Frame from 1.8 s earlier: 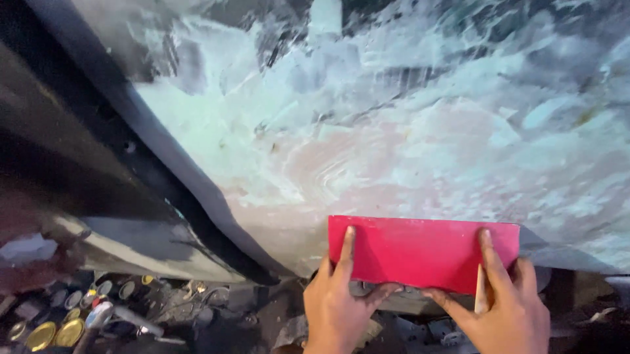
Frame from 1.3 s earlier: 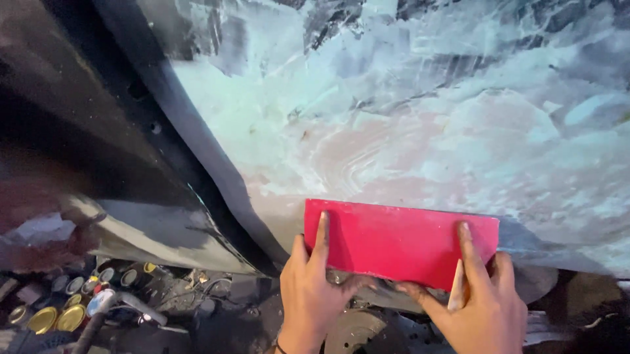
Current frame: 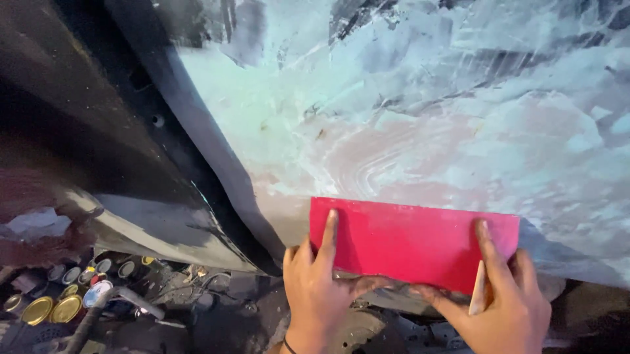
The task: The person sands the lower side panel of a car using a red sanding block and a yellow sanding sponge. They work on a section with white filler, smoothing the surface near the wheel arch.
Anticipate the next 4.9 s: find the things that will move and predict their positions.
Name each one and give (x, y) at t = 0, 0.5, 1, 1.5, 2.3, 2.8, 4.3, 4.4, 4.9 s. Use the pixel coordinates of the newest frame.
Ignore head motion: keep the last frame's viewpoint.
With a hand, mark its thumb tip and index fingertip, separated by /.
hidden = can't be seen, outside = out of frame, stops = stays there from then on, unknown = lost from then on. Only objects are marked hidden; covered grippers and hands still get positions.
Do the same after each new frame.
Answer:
red rectangular sanding block: (413, 244) (415, 269) (374, 288) (333, 288) (331, 290) (331, 289) (320, 291) stops
small yellow scraper-shaped sanding tool: (478, 287) (477, 309) (534, 326) (415, 250) (383, 213) (379, 202) (368, 192) (367, 202) (365, 211)
left hand: (388, 283)/(328, 213) (394, 307)/(343, 241) (339, 277)/(323, 248) (310, 269)/(303, 258) (311, 269)/(307, 261) (310, 271)/(300, 261) (298, 272)/(291, 263) stops
right hand: (418, 289)/(485, 223) (425, 315)/(478, 250) (498, 314)/(518, 282) (421, 275)/(421, 235) (382, 236)/(382, 208) (377, 220)/(375, 197) (362, 211)/(368, 191) (363, 216)/(367, 197) (359, 228)/(364, 210)

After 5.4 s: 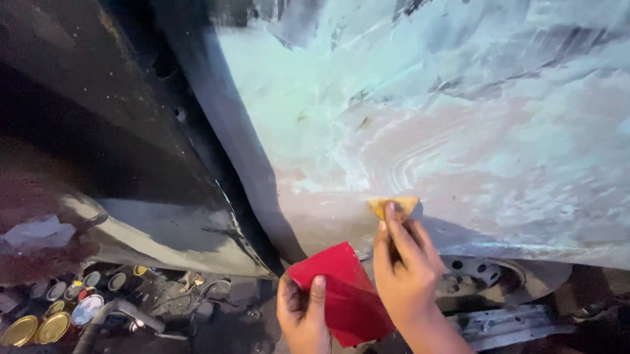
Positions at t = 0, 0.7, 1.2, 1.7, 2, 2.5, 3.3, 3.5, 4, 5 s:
red rectangular sanding block: (341, 294) (333, 293) (330, 293) (328, 293) (327, 294) (328, 295) (332, 293) (336, 291) (340, 290) (368, 298)
small yellow scraper-shaped sanding tool: (392, 209) (372, 185) (370, 180) (361, 175) (366, 194) (359, 170) (377, 218) (373, 172) (389, 172) (436, 260)
left hand: (318, 278)/(310, 271) (307, 278)/(303, 274) (303, 278)/(297, 272) (303, 279)/(297, 275) (302, 279)/(297, 272) (302, 281)/(297, 276) (307, 278)/(300, 272) (311, 277)/(306, 273) (317, 271)/(311, 267) (344, 280)/(304, 255)
right hand: (387, 225)/(391, 207) (367, 204)/(369, 182) (364, 200)/(368, 179) (357, 196)/(358, 171) (358, 211)/(363, 192) (351, 189)/(356, 168) (371, 233)/(375, 215) (369, 190)/(369, 170) (381, 192)/(390, 172) (438, 282)/(435, 256)

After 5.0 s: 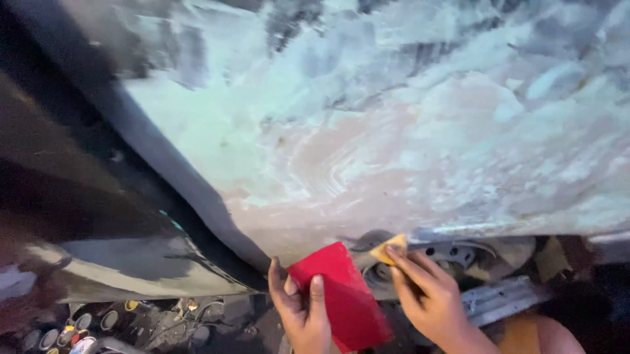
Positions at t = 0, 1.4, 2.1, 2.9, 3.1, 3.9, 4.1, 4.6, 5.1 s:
red rectangular sanding block: (340, 296) (454, 295) (455, 308) (462, 310) (460, 310) (458, 313) (457, 311) (436, 326) outside
small yellow scraper-shaped sanding tool: (391, 251) (478, 294) (487, 303) (466, 296) (467, 293) (478, 305) (476, 300) (464, 330) outside
left hand: (314, 283)/(275, 265) (466, 286)/(454, 280) (455, 285)/(445, 295) (473, 295)/(465, 285) (462, 287)/(460, 285) (459, 297)/(456, 291) (455, 292)/(455, 291) (444, 315)/(438, 315) (467, 329)/(460, 332)
right hand: (395, 271)/(389, 248) (485, 312)/(494, 266) (493, 323)/(489, 278) (471, 312)/(468, 301) (475, 311)/(473, 295) (481, 315)/(476, 301) (483, 308)/(477, 294) (475, 331)/(474, 326) (505, 343)/(490, 345)

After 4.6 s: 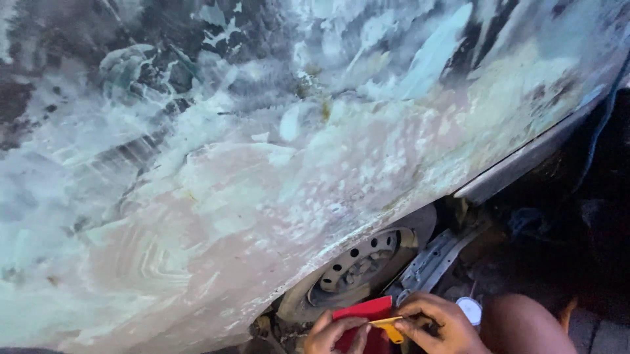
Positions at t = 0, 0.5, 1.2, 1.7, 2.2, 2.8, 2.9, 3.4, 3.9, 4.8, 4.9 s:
red rectangular sanding block: (366, 336) (395, 353) outside outside (402, 331) (362, 314) (366, 310) (386, 305) (374, 295) (359, 290) (361, 287)
small yellow scraper-shaped sanding tool: (390, 327) (413, 346) (439, 336) (449, 338) (415, 315) (381, 287) (383, 284) (397, 286) (382, 224) (371, 227) (371, 225)
left hand: (369, 322)/(366, 323) (389, 328)/(387, 331) (420, 339)/(414, 333) (437, 337)/(431, 329) (388, 315)/(387, 313) (341, 302)/(349, 297) (348, 299)/(354, 292) (372, 285)/(375, 284) (362, 283)/(365, 277) (351, 284)/(353, 277) (352, 282)/(354, 275)
right hand: (397, 324)/(397, 318) (425, 321)/(417, 327) outside/(445, 334) outside/(451, 344) (427, 326)/(435, 326) (406, 295)/(403, 300) (405, 299)/(405, 298) (405, 302)/(398, 290) (389, 227)/(381, 219) (392, 224)/(374, 219) (385, 227)/(377, 219)

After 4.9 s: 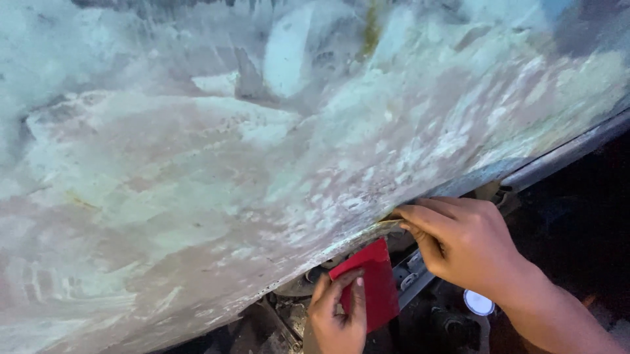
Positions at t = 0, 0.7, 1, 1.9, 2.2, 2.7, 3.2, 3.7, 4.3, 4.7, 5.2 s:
red rectangular sanding block: (368, 287) (370, 292) (370, 291) (358, 300) (362, 299) (355, 300) (360, 299) (358, 301) (357, 298) (364, 297) (371, 303)
small yellow scraper-shaped sanding tool: (391, 218) (396, 219) (396, 218) (391, 223) (390, 223) (392, 220) (392, 223) (393, 225) (393, 227) (395, 225) (413, 213)
left hand: (358, 281)/(361, 271) (360, 286)/(361, 273) (360, 287)/(360, 273) (347, 296)/(347, 282) (353, 296)/(354, 282) (345, 296)/(344, 283) (351, 296)/(352, 281) (350, 299)/(350, 285) (350, 298)/(349, 283) (360, 296)/(359, 281) (361, 292)/(357, 279)
right hand: (409, 223)/(400, 212) (408, 224)/(399, 210) (410, 224)/(399, 208) (429, 213)/(392, 216) (433, 215)/(391, 215) (430, 215)/(396, 213) (429, 212)/(395, 215) (425, 213)/(395, 218) (427, 212)/(394, 219) (431, 213)/(396, 217) (426, 216)/(414, 207)

